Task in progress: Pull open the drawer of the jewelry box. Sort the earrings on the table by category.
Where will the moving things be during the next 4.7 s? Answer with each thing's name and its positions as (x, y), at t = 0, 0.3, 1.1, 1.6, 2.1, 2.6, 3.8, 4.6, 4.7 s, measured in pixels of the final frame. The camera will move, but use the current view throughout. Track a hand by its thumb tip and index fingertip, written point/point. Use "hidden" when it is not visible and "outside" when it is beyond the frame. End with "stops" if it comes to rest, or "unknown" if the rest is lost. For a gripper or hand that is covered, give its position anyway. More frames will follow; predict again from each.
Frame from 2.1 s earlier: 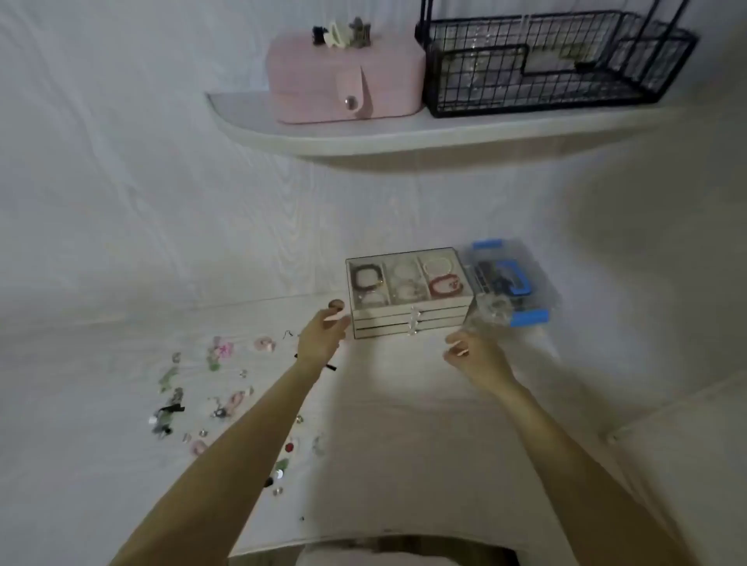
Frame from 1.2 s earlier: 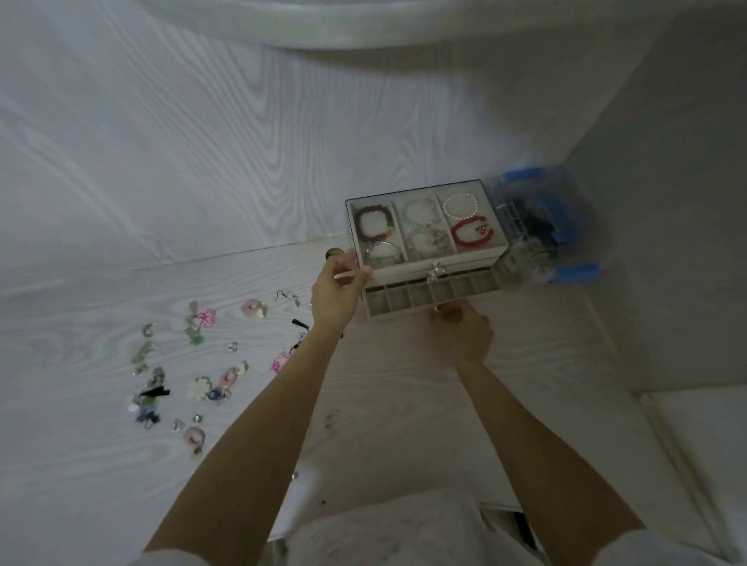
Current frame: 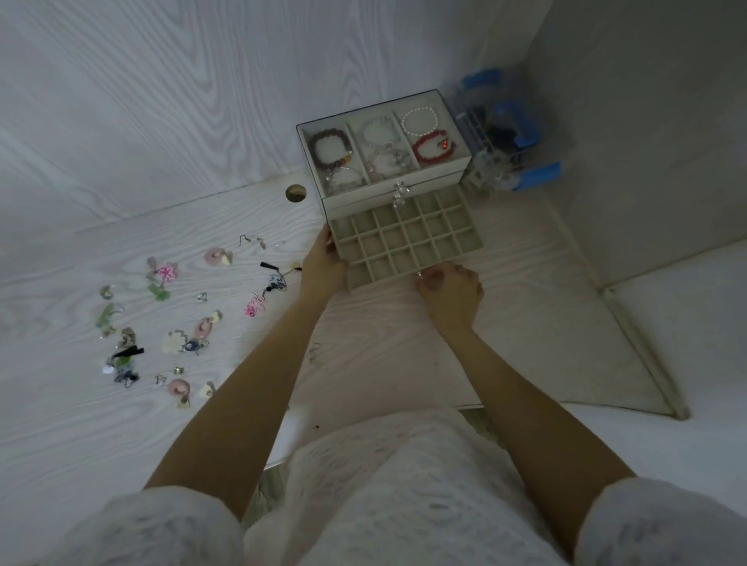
pink ring earring with cream charm: hidden hidden (223, 403) (222, 388) (203, 390) (248, 359) (366, 324) stops
pink ring earring with cream charm: (207, 327) (207, 327) (207, 327) (207, 327) (211, 323) (363, 318) (378, 316) hidden hidden
left hand: (343, 260)/(338, 222) (341, 260)/(343, 226) (258, 469)/(244, 449) (222, 390)/(217, 389) (198, 390)/(204, 389) (230, 349)/(245, 355) (375, 341)/(362, 312) (195, 386)/(166, 385) (191, 384)/(169, 383)
right hand: (417, 278)/(425, 276) (416, 279)/(426, 276) (348, 403)/(332, 386) (232, 342)/(219, 331) (210, 312)/(213, 310) (354, 317)/(369, 321) (384, 330)/(374, 301) (233, 262)/(205, 255) (237, 270)/(208, 268)

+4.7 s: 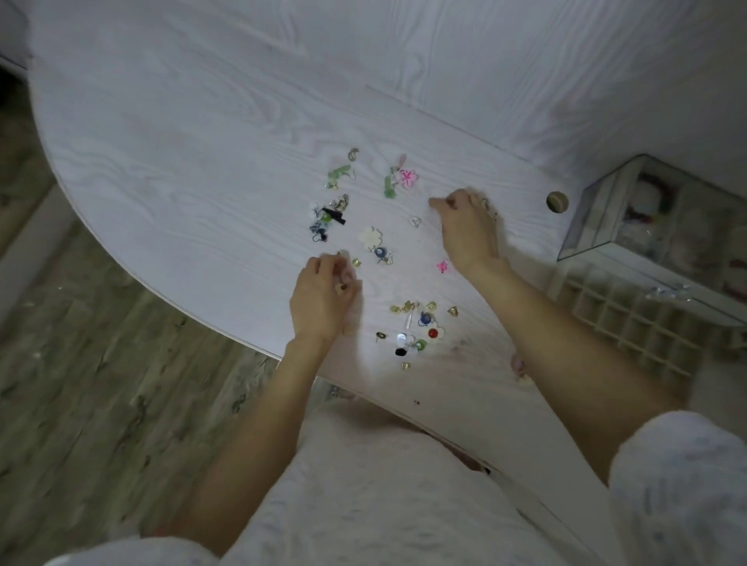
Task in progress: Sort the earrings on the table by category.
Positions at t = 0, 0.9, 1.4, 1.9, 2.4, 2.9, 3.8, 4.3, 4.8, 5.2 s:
pink ring earring with cream heart: (345, 277) (486, 354) (572, 389) (575, 384) (581, 397) (583, 391) (585, 382) stops
pink ring earring with cream heart: (441, 207) (557, 387) (601, 403) (582, 400) (593, 406) (592, 404) stops
black bow dangle earring: (489, 261) (489, 261) (489, 261) (489, 261) (489, 261) (483, 258) (458, 277) (458, 281) (489, 274) (591, 426)
black bow dangle earring: (326, 222) (326, 222) (326, 222) (326, 222) (326, 222) (326, 222) (342, 225) (339, 220) (404, 252) (535, 395)
bright pink flower earring: (444, 267) (444, 267) (444, 267) (444, 267) (444, 267) (444, 267) (444, 267) (444, 267) (474, 284) (567, 417)
left hand: (357, 281)/(342, 264) (503, 361)/(501, 350) (588, 405)/(594, 375) (570, 394)/(574, 384) (577, 404)/(596, 383) (362, 276)/(371, 264) (336, 236)/(337, 203) (341, 222)/(337, 221) (409, 240)/(413, 247) (544, 392)/(546, 388)
right hand: (460, 224)/(438, 202) (553, 391)/(559, 376) (624, 428)/(635, 401) (591, 409)/(595, 377) (619, 413)/(603, 392) (497, 279)/(491, 247) (457, 279)/(455, 275) (458, 282)/(456, 276) (498, 275)/(491, 272) (627, 428)/(637, 430)

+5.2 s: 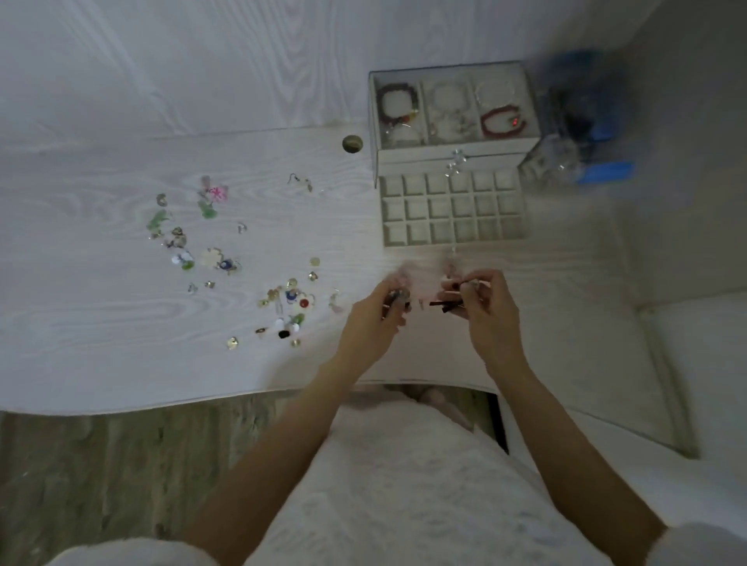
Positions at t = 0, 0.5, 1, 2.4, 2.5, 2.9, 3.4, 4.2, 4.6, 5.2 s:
black bow dangle earring: (448, 299) (425, 285) (348, 273) (404, 297) (433, 316) (474, 336) (461, 337) (411, 330) stops
black bow dangle earring: (396, 301) (354, 313) (302, 298) (288, 279) (334, 284) (417, 331) (410, 332) (400, 328) stops
bright pink flower earring: (425, 303) (402, 290) (336, 284) (290, 270) (287, 269) (287, 269) (287, 269) (287, 269) (287, 269) (278, 245)
left hand: (400, 295)/(405, 291) (374, 300)/(370, 307) (330, 285)/(331, 288) (290, 276)/(290, 257) (332, 288)/(337, 266) (422, 334)/(427, 316) (408, 349)/(389, 317) (394, 335)/(386, 313) (238, 298)/(243, 291) (211, 184)/(214, 177)
right hand: (465, 283)/(463, 279) (427, 275)/(424, 273) (338, 271)/(339, 259) (403, 279)/(404, 281) (433, 296)/(433, 296) (477, 319)/(471, 314) (473, 347)/(467, 323) (423, 336)/(411, 317) (330, 285)/(315, 270) (280, 247)/(278, 243)

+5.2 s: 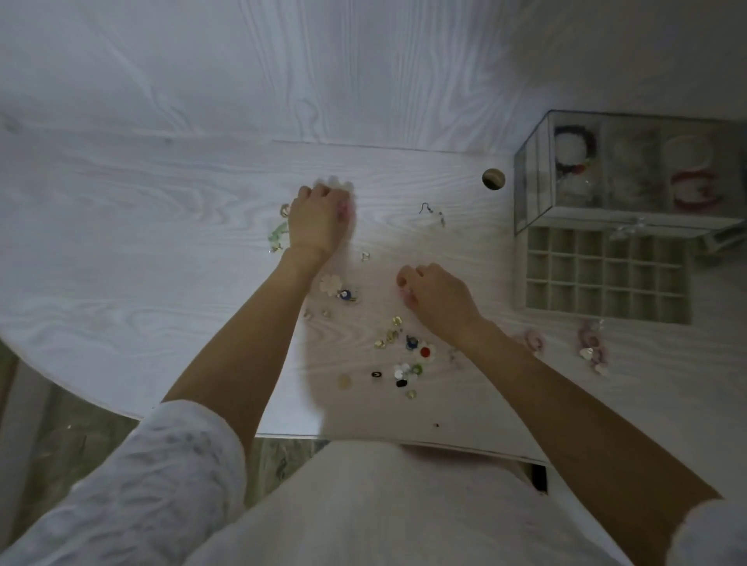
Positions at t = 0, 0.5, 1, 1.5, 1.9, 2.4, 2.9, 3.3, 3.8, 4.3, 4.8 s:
bright pink flower earring: (403, 281) (421, 281) (595, 383) (662, 361) (658, 353) (651, 363) stops
bright pink flower earring: (343, 208) (353, 227) (522, 350) (642, 353) stops
white flower earring with blue and red beads: (420, 348) (420, 348) (420, 348) (420, 348) (420, 348) (420, 348) (420, 348) (420, 348) (426, 332) (425, 314) (631, 411)
white flower earring with blue and red beads: (337, 288) (337, 288) (337, 288) (337, 288) (337, 288) (337, 288) (337, 288) (337, 288) (339, 293) (339, 293) (577, 391)
left hand: (342, 203)/(342, 194) (360, 226)/(357, 227) (534, 356)/(530, 353) (643, 358)/(637, 345) (628, 357)/(632, 344) (631, 361)/(643, 347) (501, 373)/(503, 363) (337, 334)/(330, 308) (337, 293)/(334, 282) (332, 285)/(332, 287) (578, 392)/(587, 391)
right hand: (408, 286)/(404, 279) (420, 280)/(418, 283) (597, 371)/(586, 372) (670, 365)/(668, 352) (666, 367)/(658, 343) (653, 376)/(648, 354) (559, 380)/(545, 370) (429, 355)/(423, 345) (428, 335)/(423, 325) (425, 321)/(420, 315) (623, 413)/(623, 408)

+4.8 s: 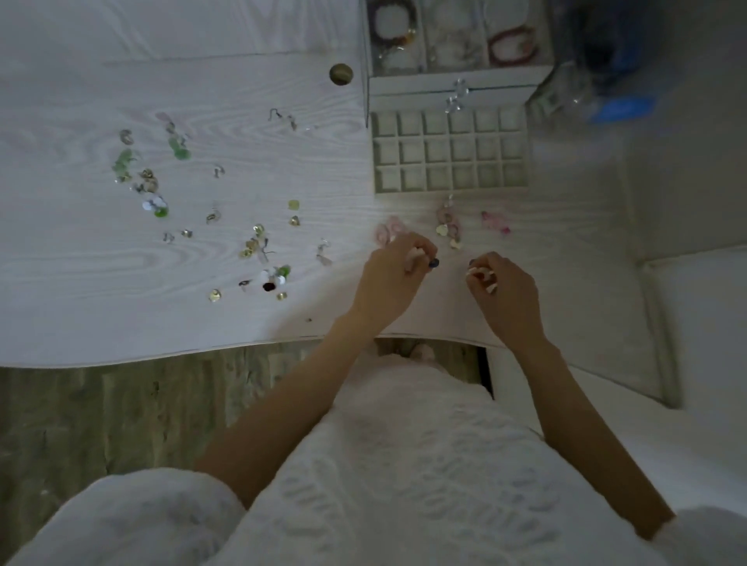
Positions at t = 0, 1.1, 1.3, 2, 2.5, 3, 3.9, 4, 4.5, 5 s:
white flower earring with blue and red beads: (480, 273) (461, 281) stops
white flower earring with blue and red beads: (424, 260) (452, 275) stops
green leaf earring: (123, 162) (123, 162) (123, 162) (123, 162) (123, 162) (123, 162) (131, 178) (115, 170) (145, 187) (448, 259)
green leaf earring: (179, 147) (179, 147) (179, 147) (179, 147) (179, 147) (179, 147) (204, 173) (201, 170) (228, 172) (486, 259)
left hand: (418, 258)/(427, 256) (442, 293)/(442, 264) (438, 294)/(440, 265) (250, 275)/(254, 263) (260, 239)/(256, 224) (118, 198)/(106, 175) (137, 176)/(135, 172) (120, 171)/(122, 165) (151, 189)/(157, 181) (452, 266)/(451, 255)
right hand: (471, 275)/(472, 272) (462, 297)/(460, 252) (472, 296)/(468, 259) (346, 265)/(333, 251) (287, 216)/(273, 198) (212, 171)/(196, 159) (194, 175)/(200, 157) (194, 166)/(200, 158) (222, 181)/(221, 178) (486, 264)/(491, 261)

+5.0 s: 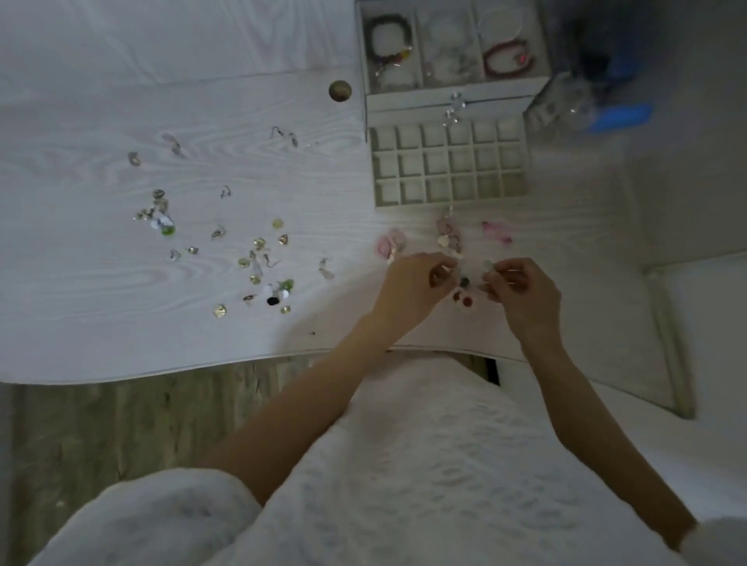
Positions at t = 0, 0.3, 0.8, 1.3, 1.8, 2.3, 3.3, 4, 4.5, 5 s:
green leaf earring: (451, 271) (499, 270) (511, 278) (514, 272) stops
green leaf earring: (489, 270) (532, 269) (525, 275) (521, 272) stops
thin wire hook earring: (285, 135) (285, 135) (285, 135) (285, 135) (285, 135) (285, 135) (299, 187) (481, 292) (566, 332) (576, 322)
thin wire hook earring: (267, 259) (267, 259) (267, 259) (267, 259) (267, 259) (259, 261) (257, 250) (384, 274) (505, 313) (503, 322)
left hand: (455, 279)/(453, 267) (499, 271)/(498, 266) (489, 291)/(496, 261) (509, 278)/(497, 270) (341, 288)/(344, 277) (253, 256)/(250, 260) (252, 258)/(253, 240) (383, 275)/(390, 269) (504, 321)/(508, 309) (502, 340)/(496, 303)
right hand: (489, 275)/(494, 272) (524, 269)/(527, 264) (534, 290)/(533, 251) (525, 286)/(519, 259) (415, 275)/(403, 251) (289, 264)/(262, 255) (312, 191)/(306, 192) (475, 294)/(482, 292) (558, 335)/(560, 329) (574, 342)/(581, 309)

